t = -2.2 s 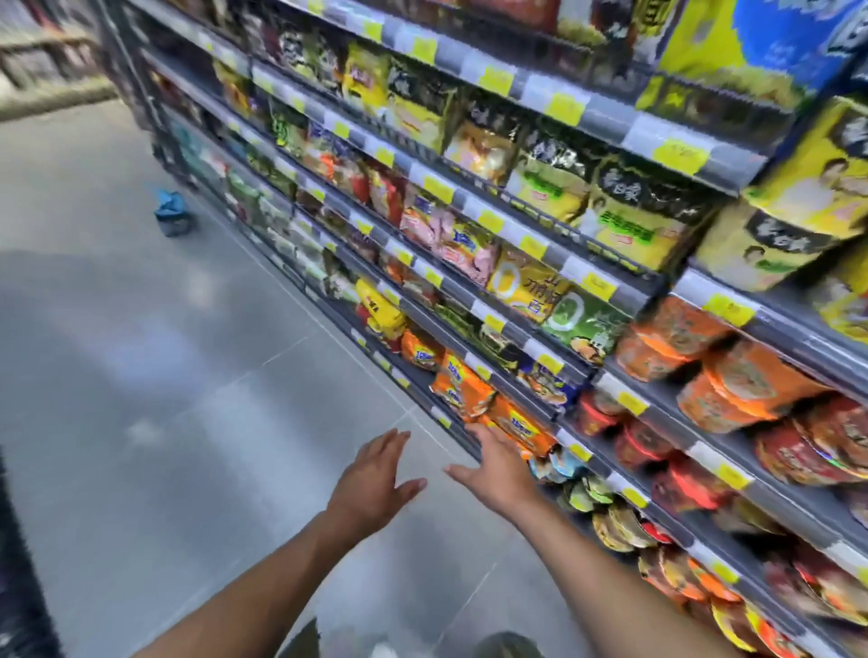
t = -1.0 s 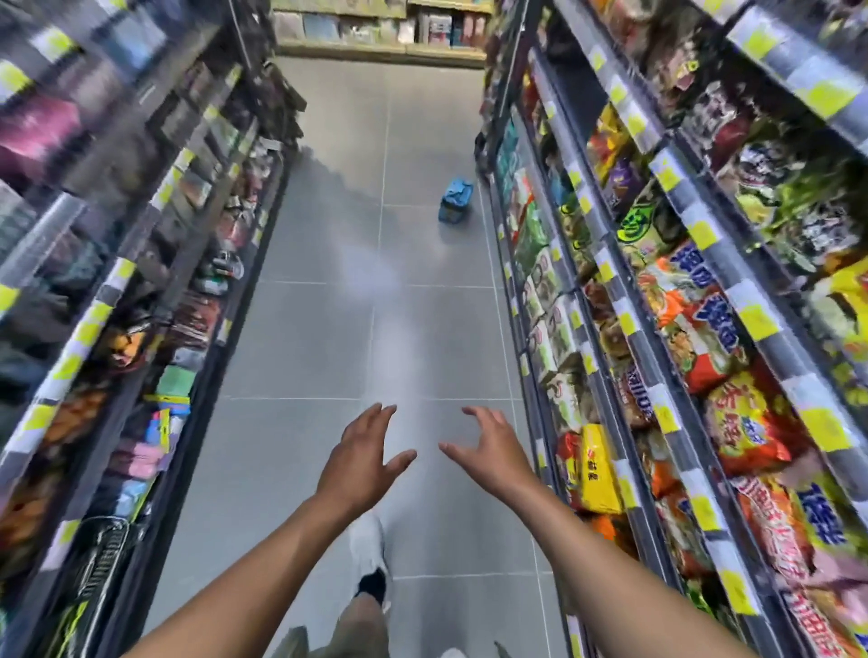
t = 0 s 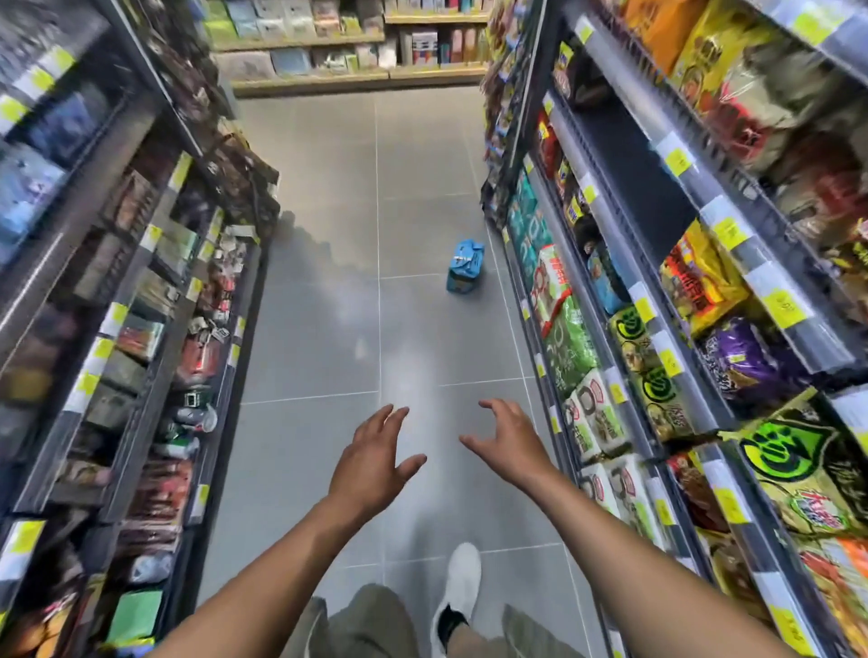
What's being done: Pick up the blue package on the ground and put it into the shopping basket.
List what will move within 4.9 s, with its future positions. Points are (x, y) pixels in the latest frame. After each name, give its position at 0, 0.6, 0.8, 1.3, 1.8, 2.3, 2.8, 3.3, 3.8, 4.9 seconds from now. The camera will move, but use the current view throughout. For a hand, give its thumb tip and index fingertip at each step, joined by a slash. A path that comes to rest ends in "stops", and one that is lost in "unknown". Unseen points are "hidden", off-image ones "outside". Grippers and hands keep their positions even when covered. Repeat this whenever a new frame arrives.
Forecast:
blue noodle multipack: (465, 266) (465, 266) (465, 266) (465, 266) (465, 266) (465, 266) (457, 272) (457, 277) (456, 277) (459, 144)
left hand: (421, 448)/(401, 402) (399, 261)/(387, 236) (400, 226)/(393, 204) (425, 171)/(428, 154) (441, 220)/(453, 212) (450, 256)/(464, 252) (450, 258)/(450, 260) (453, 256)/(447, 257) (449, 252)/(444, 254) (453, 89)/(448, 87)
right hand: (461, 433)/(480, 402) (435, 259)/(452, 246) (429, 223)/(446, 214) (447, 181)/(461, 179) (446, 233)/(462, 229) (447, 276)/(457, 266) (461, 273)/(462, 272) (464, 267)/(473, 280) (462, 268)/(465, 277) (458, 129)/(459, 133)

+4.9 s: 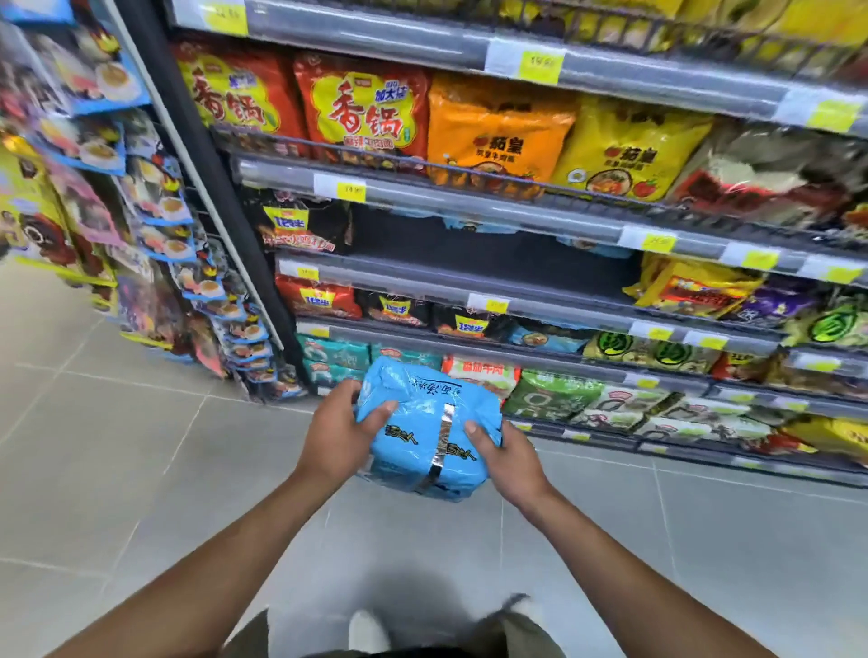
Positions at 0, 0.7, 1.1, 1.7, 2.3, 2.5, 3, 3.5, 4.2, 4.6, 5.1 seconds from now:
blue noodle multipack: (427, 427) (808, 523) outside outside outside outside outside outside outside outside outside
left hand: (389, 403)/(372, 408) (788, 478)/(771, 470) outside outside outside outside outside outside outside outside outside
right hand: (466, 426)/(461, 427) outside/(859, 549) outside outside outside outside outside outside outside outside outside

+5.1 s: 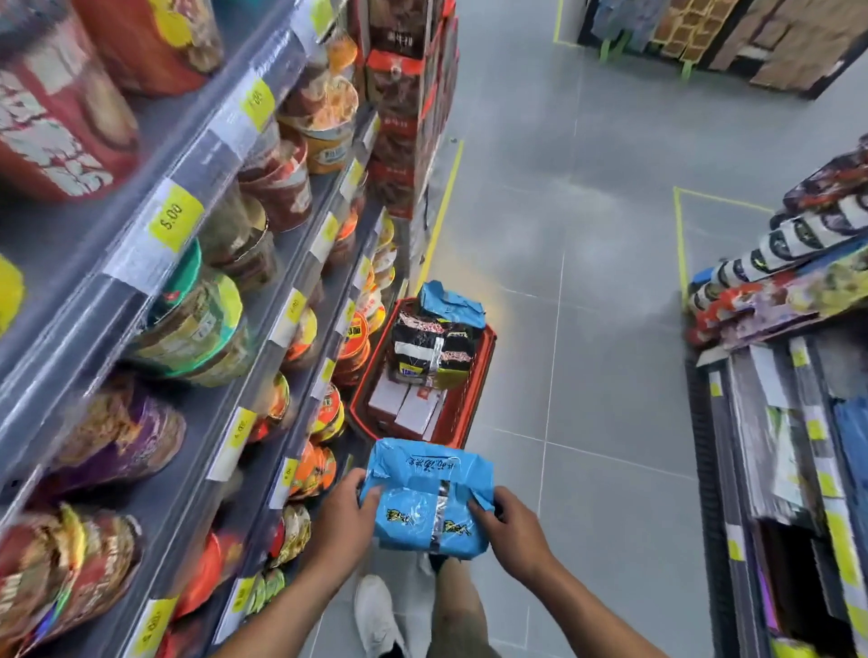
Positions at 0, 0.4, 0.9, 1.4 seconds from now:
blue noodle multipack: (427, 497) (426, 403) (419, 386) (420, 384)
left hand: (378, 484)/(384, 484) (383, 404)/(385, 397) (389, 404)/(374, 394) (398, 404)/(378, 385)
right hand: (472, 496)/(472, 494) (464, 409)/(466, 411) (448, 400)/(456, 398) (449, 402)/(455, 394)

